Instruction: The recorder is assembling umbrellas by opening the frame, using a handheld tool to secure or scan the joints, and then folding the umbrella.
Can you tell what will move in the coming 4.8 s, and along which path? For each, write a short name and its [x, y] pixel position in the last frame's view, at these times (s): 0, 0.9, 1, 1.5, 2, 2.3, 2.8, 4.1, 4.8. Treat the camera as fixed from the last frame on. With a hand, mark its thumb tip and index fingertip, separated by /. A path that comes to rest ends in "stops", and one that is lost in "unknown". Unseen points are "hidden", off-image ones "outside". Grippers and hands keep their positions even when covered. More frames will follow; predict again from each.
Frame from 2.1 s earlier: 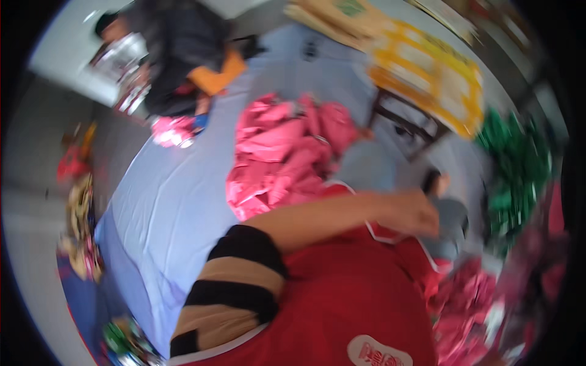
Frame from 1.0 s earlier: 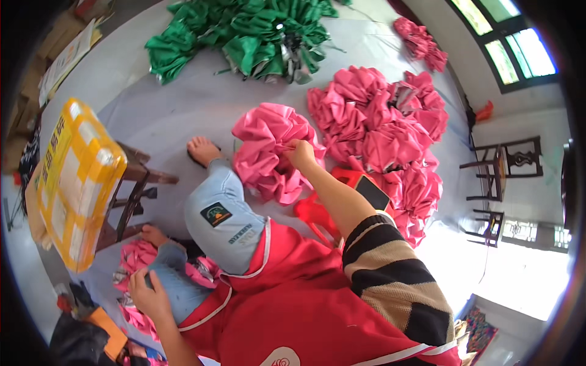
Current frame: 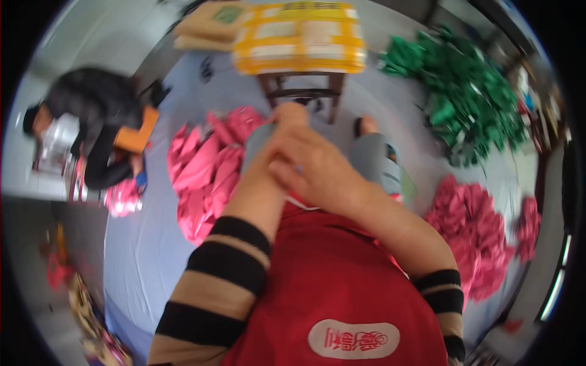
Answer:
pink folding umbrella with silver lining: [199, 163] [199, 163] [199, 163] [199, 163] [199, 163] [199, 163] [211, 168] [128, 84] [211, 81]
left hand: [295, 119]/[292, 121] [291, 120]/[291, 118] [293, 120]/[292, 118] [293, 118]/[293, 114] [286, 117]/[281, 113] [263, 122]/[256, 119] [194, 166]/[196, 164] unknown
right hand: [285, 164]/[282, 155] [235, 169]/[238, 163] [233, 193]/[234, 188] [237, 196]/[238, 192] [216, 228]/[210, 221] [310, 162]/[306, 156] [314, 168]/[315, 165] [268, 32]/[288, 3] [316, 144]/[307, 142]

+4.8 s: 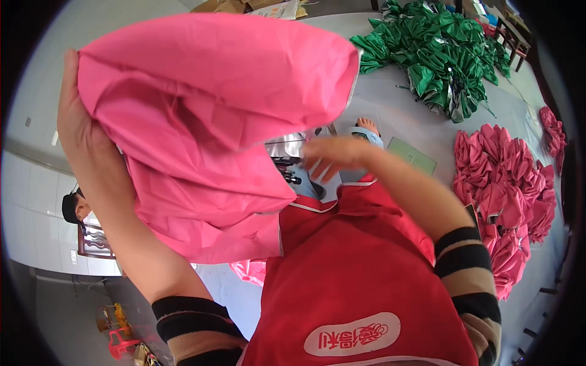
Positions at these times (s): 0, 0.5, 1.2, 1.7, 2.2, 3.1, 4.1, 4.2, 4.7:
pink folding umbrella with silver lining: [206, 133] [202, 159] [290, 143] [316, 138] [311, 123] [321, 124] [310, 130] [309, 130] [306, 134]
left hand: [73, 64]/[95, 51] [113, 152]/[122, 140] [309, 181]/[296, 137] [247, 153]/[236, 136] [278, 152]/[278, 157] [359, 147]/[354, 126] [357, 165]/[349, 155] [351, 161]/[343, 153] [327, 160]/[330, 150]
right hand: [302, 151]/[300, 155] [280, 76]/[282, 76] [332, 97]/[329, 94] [345, 84]/[351, 84] [360, 77]/[369, 80] [338, 89]/[341, 87] [328, 94]/[331, 94] [328, 94]/[331, 94] [331, 98]/[334, 99]

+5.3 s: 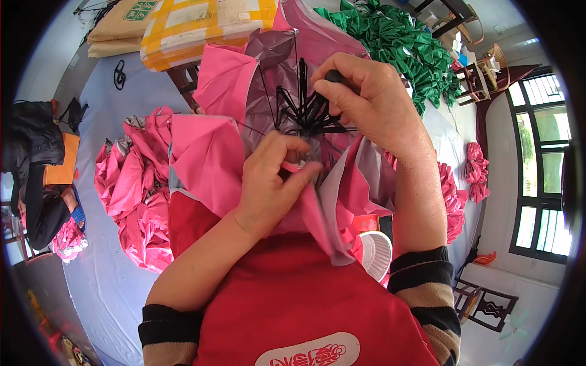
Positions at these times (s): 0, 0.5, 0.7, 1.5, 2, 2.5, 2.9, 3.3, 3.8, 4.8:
pink folding umbrella with silver lining: [293, 133] [313, 108] [323, 119] [307, 122] [316, 131] [294, 152] [279, 160] [269, 169] [272, 158] [312, 144]
left hand: [314, 165]/[303, 155] [256, 83]/[243, 65] [305, 155]/[301, 118] [271, 128]/[271, 115] [300, 166]/[303, 156] [233, 219]/[229, 224] [210, 227]/[209, 236] [228, 262]/[236, 271] [216, 234]/[215, 233] [272, 213]/[266, 180]
right hand: [325, 86]/[324, 87] [366, 59]/[382, 61] [347, 67]/[372, 75] [349, 60]/[373, 73] [335, 69]/[356, 79] [344, 81]/[358, 85] [328, 85]/[346, 83] [330, 85]/[344, 83] [330, 83]/[344, 83] [324, 60]/[342, 62]

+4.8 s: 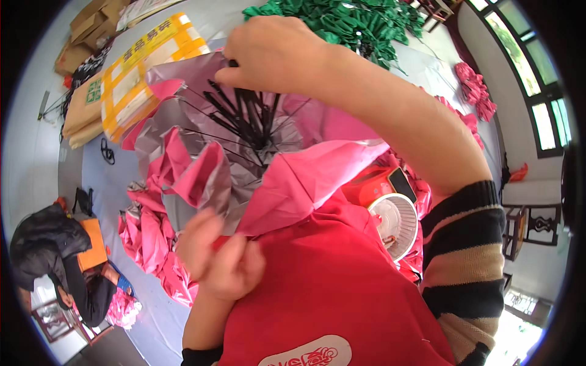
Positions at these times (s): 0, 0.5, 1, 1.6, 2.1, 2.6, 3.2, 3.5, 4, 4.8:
pink folding umbrella with silver lining: [256, 151] [259, 142] [250, 131] [205, 180] [200, 161] [241, 22] outside outside hidden hidden
left hand: [242, 228]/[207, 209] [208, 224]/[205, 221] [162, 204]/[156, 192] [147, 137]/[159, 113] [178, 125]/[191, 114] [203, 149]/[211, 150] [319, 123]/[320, 155] [347, 165]/[339, 195] [386, 183]/[377, 189] unknown
right hand: [224, 74]/[248, 61] [242, 63]/[270, 55] [237, 39]/[277, 35] [187, 143]/[219, 129] [431, 26]/[437, 38] [296, 25]/[297, 41] outside/[298, 9] [321, 4]/[318, 17] unknown

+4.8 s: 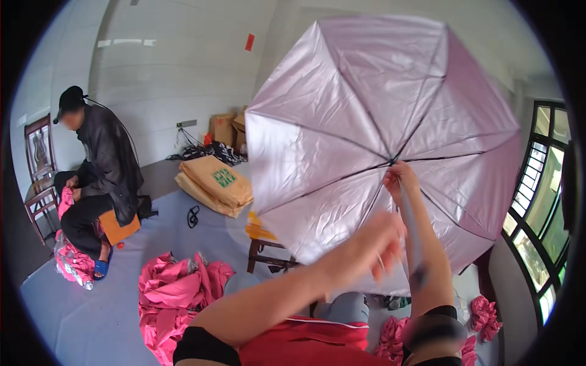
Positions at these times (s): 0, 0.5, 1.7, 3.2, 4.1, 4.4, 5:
pink folding umbrella with silver lining: [389, 160] [311, 210] [324, 230] [307, 246] [302, 241] [292, 235] [288, 237]
red and white tagging gun: hidden hidden outside outside [399, 335] [324, 265] [307, 272]
left hand: [378, 235]/[376, 239] [182, 262]/[179, 264] [269, 332]/[274, 318] [270, 336]/[272, 330] [275, 324]/[275, 315] [282, 287]/[276, 283] [286, 265]/[284, 255]
right hand: [397, 161]/[394, 166] [330, 200]/[321, 203] [401, 301]/[386, 310] outside [391, 355]/[385, 350] [320, 264]/[314, 267] [301, 267]/[298, 268]

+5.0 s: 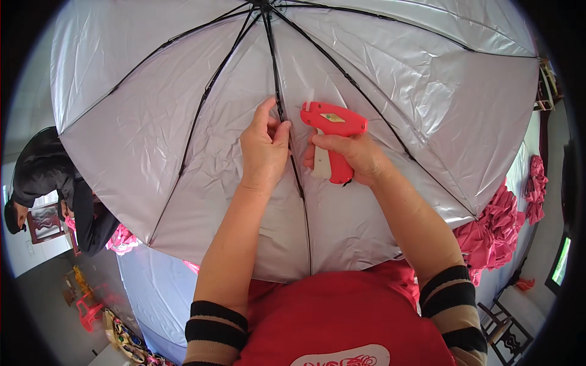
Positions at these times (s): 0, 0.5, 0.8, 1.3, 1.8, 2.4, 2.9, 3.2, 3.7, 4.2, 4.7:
pink folding umbrella with silver lining: [270, 59] [271, 60] [272, 60] [272, 59] [273, 58] [280, 102] [285, 118] [284, 124] [283, 128] [287, 117] [279, 66]
red and white tagging gun: [333, 135] [323, 116] [320, 112] [326, 112] [322, 111] [357, 156] [340, 212] [334, 220] [332, 218] [325, 215] [365, 186]
right hand: [315, 136]/[311, 132] [307, 119]/[302, 120] [304, 117]/[299, 120] [315, 117]/[306, 123] [308, 115]/[302, 122] [344, 155]/[331, 160] [324, 217]/[318, 214] [320, 223]/[315, 221] [323, 225]/[313, 223] [309, 219]/[308, 223] [345, 185]/[340, 190]

